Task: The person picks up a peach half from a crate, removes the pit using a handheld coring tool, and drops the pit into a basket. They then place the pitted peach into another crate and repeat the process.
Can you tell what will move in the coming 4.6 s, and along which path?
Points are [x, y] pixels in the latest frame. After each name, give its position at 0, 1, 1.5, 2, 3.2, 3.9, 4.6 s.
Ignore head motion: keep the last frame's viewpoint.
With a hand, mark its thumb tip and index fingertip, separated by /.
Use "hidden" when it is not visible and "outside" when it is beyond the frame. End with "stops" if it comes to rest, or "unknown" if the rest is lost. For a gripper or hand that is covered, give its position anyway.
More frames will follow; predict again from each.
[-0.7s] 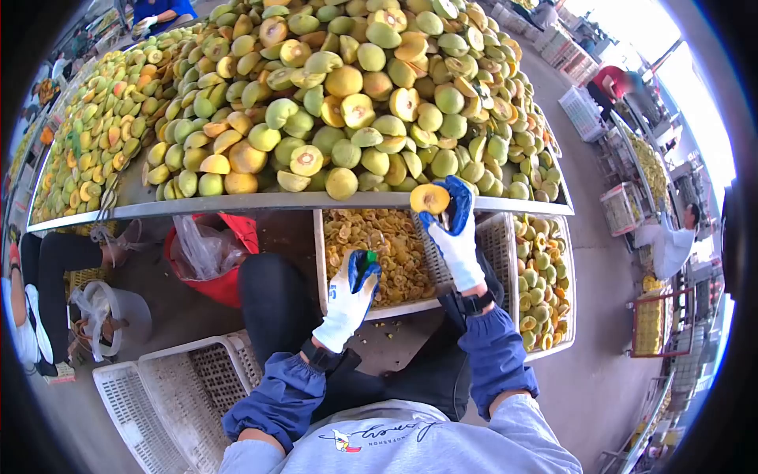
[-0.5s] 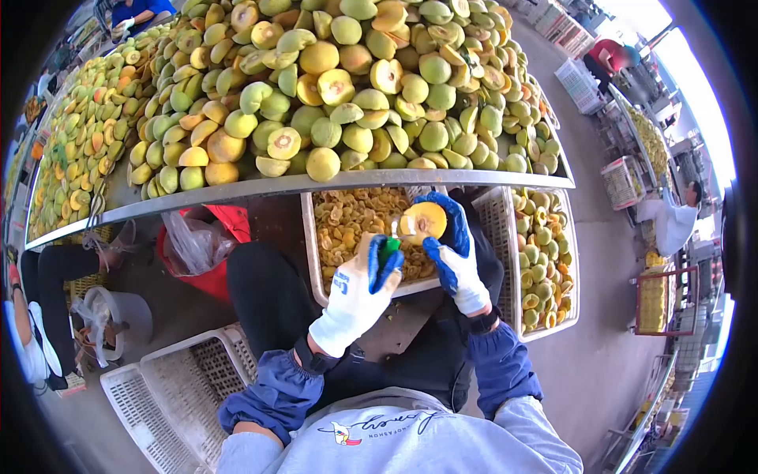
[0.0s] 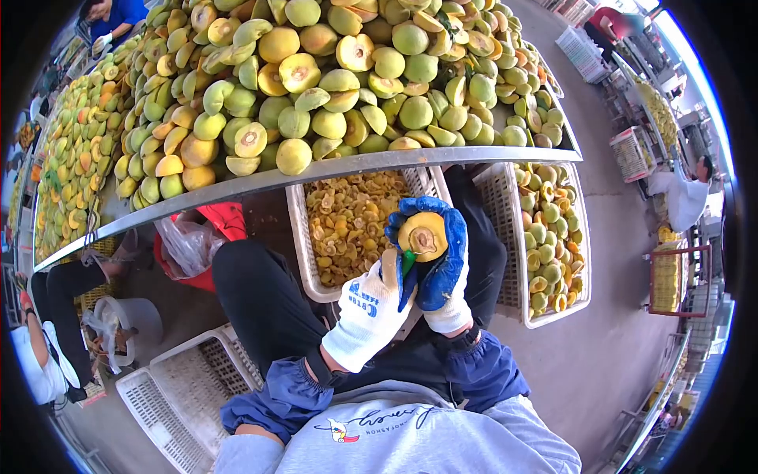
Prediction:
green-handled coring tool: [409, 258] [394, 279] [399, 249] [392, 243] [360, 267] [430, 265] [402, 261]
yellow peach half: [423, 236] [401, 244] [429, 249] [485, 245] hidden hidden hidden
left hand: [413, 286]/[396, 253] [387, 287]/[400, 290] [396, 268]/[388, 246] [393, 256]/[381, 243] [365, 283]/[347, 261] [432, 291]/[415, 251] [410, 283]/[391, 258]
right hand: [455, 220]/[422, 207] [417, 209]/[387, 228] [454, 225]/[425, 222] [497, 231]/[482, 231] [471, 121]/[463, 112] [467, 222]/[433, 210] [454, 218]/[428, 218]

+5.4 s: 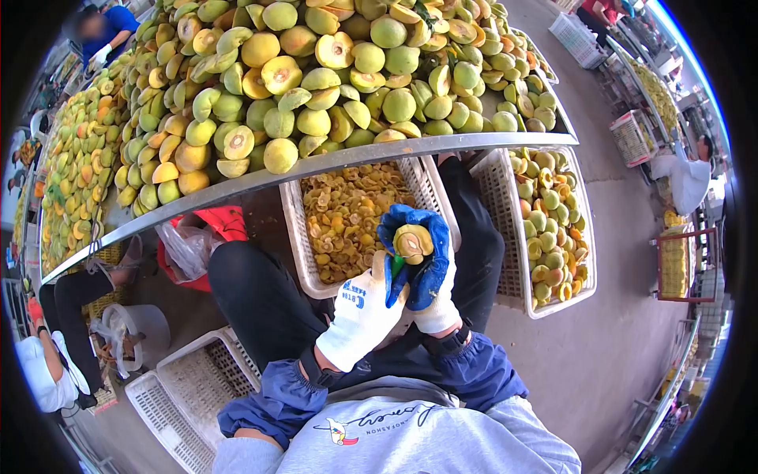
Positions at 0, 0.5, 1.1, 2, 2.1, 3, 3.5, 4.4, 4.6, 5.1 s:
green-handled coring tool: [398, 262] [398, 265] [394, 257] [397, 266] [394, 267] [377, 247] [349, 222] [363, 245] [367, 248] [347, 235]
greenish peach half: [412, 243] [407, 246] [407, 241] [407, 247] [404, 247] [382, 232] [395, 225] [394, 245] [390, 243] [391, 233]
left hand: [402, 285]/[385, 252] [400, 296]/[401, 280] [396, 283]/[385, 252] [400, 286]/[398, 268] [402, 285]/[399, 272] [381, 258]/[375, 268] [358, 232]/[362, 238] [362, 256]/[353, 243] [361, 257]/[354, 244] [354, 244]/[338, 235]
right hand: [445, 221]/[409, 213] [430, 220]/[398, 233] [434, 210]/[399, 225] [434, 214]/[401, 231] [435, 213]/[402, 230] [392, 198]/[373, 221] [409, 202]/[389, 207] [407, 222]/[387, 221] [404, 220]/[383, 220] [402, 210]/[385, 212]

